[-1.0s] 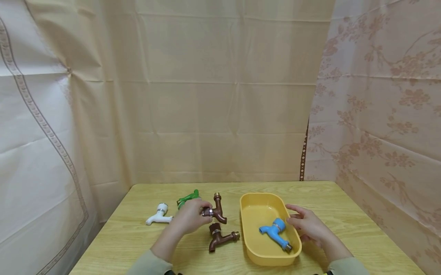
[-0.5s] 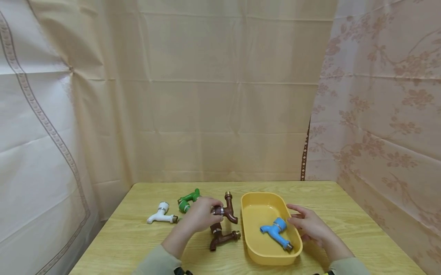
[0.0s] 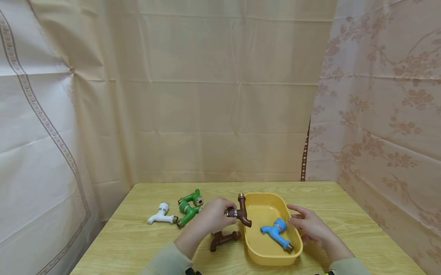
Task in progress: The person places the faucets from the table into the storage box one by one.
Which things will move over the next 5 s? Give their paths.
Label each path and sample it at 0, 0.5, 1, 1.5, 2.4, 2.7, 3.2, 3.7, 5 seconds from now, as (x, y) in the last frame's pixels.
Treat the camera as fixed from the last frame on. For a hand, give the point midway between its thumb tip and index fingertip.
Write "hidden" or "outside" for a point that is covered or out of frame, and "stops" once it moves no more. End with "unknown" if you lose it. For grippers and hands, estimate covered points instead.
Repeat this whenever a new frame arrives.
brown faucet: (241, 214) (254, 218) (264, 223) (270, 229) (278, 240) (276, 243) (274, 244) (273, 245) (269, 245)
left hand: (237, 215) (249, 220) (258, 225) (264, 229) (273, 239) (276, 239) (280, 239) (278, 235) (253, 212)

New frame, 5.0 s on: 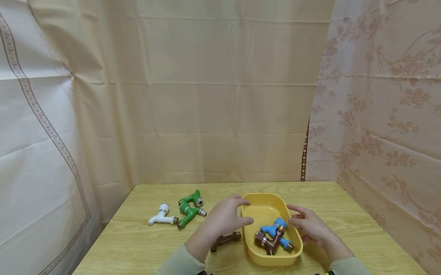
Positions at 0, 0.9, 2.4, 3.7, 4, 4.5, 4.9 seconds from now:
left hand: (253, 212) (237, 211) (226, 224) (224, 228) (223, 227) (223, 224) (222, 221)

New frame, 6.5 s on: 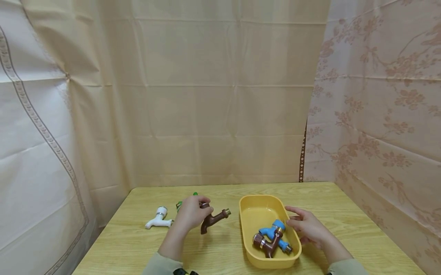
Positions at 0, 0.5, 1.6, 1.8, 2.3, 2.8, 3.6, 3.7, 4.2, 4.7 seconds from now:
brown faucet: (211, 220) (217, 222) (237, 225) (243, 226) (255, 230) (264, 236) (270, 247) (270, 247) stops
left hand: (213, 206) (220, 207) (240, 209) (246, 210) (258, 213) (268, 220) (273, 230) (273, 230) (275, 234) (276, 232)

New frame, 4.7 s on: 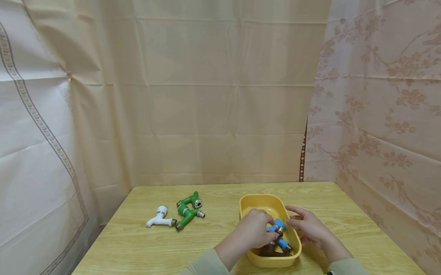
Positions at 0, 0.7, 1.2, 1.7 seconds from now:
left hand: (276, 231) (270, 221) (251, 208) (234, 199)

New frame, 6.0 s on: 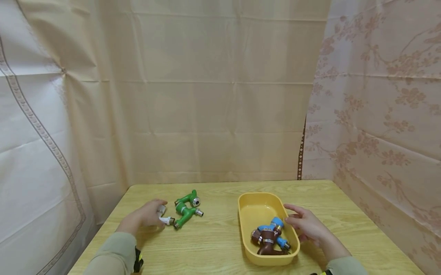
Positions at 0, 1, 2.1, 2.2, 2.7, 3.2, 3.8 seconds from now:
white faucet: (162, 218) (160, 219) (160, 218) (160, 218) (161, 215) (165, 212) (173, 208)
left hand: (167, 215) (164, 216) (163, 215) (164, 215) (165, 212) (170, 209) (178, 205)

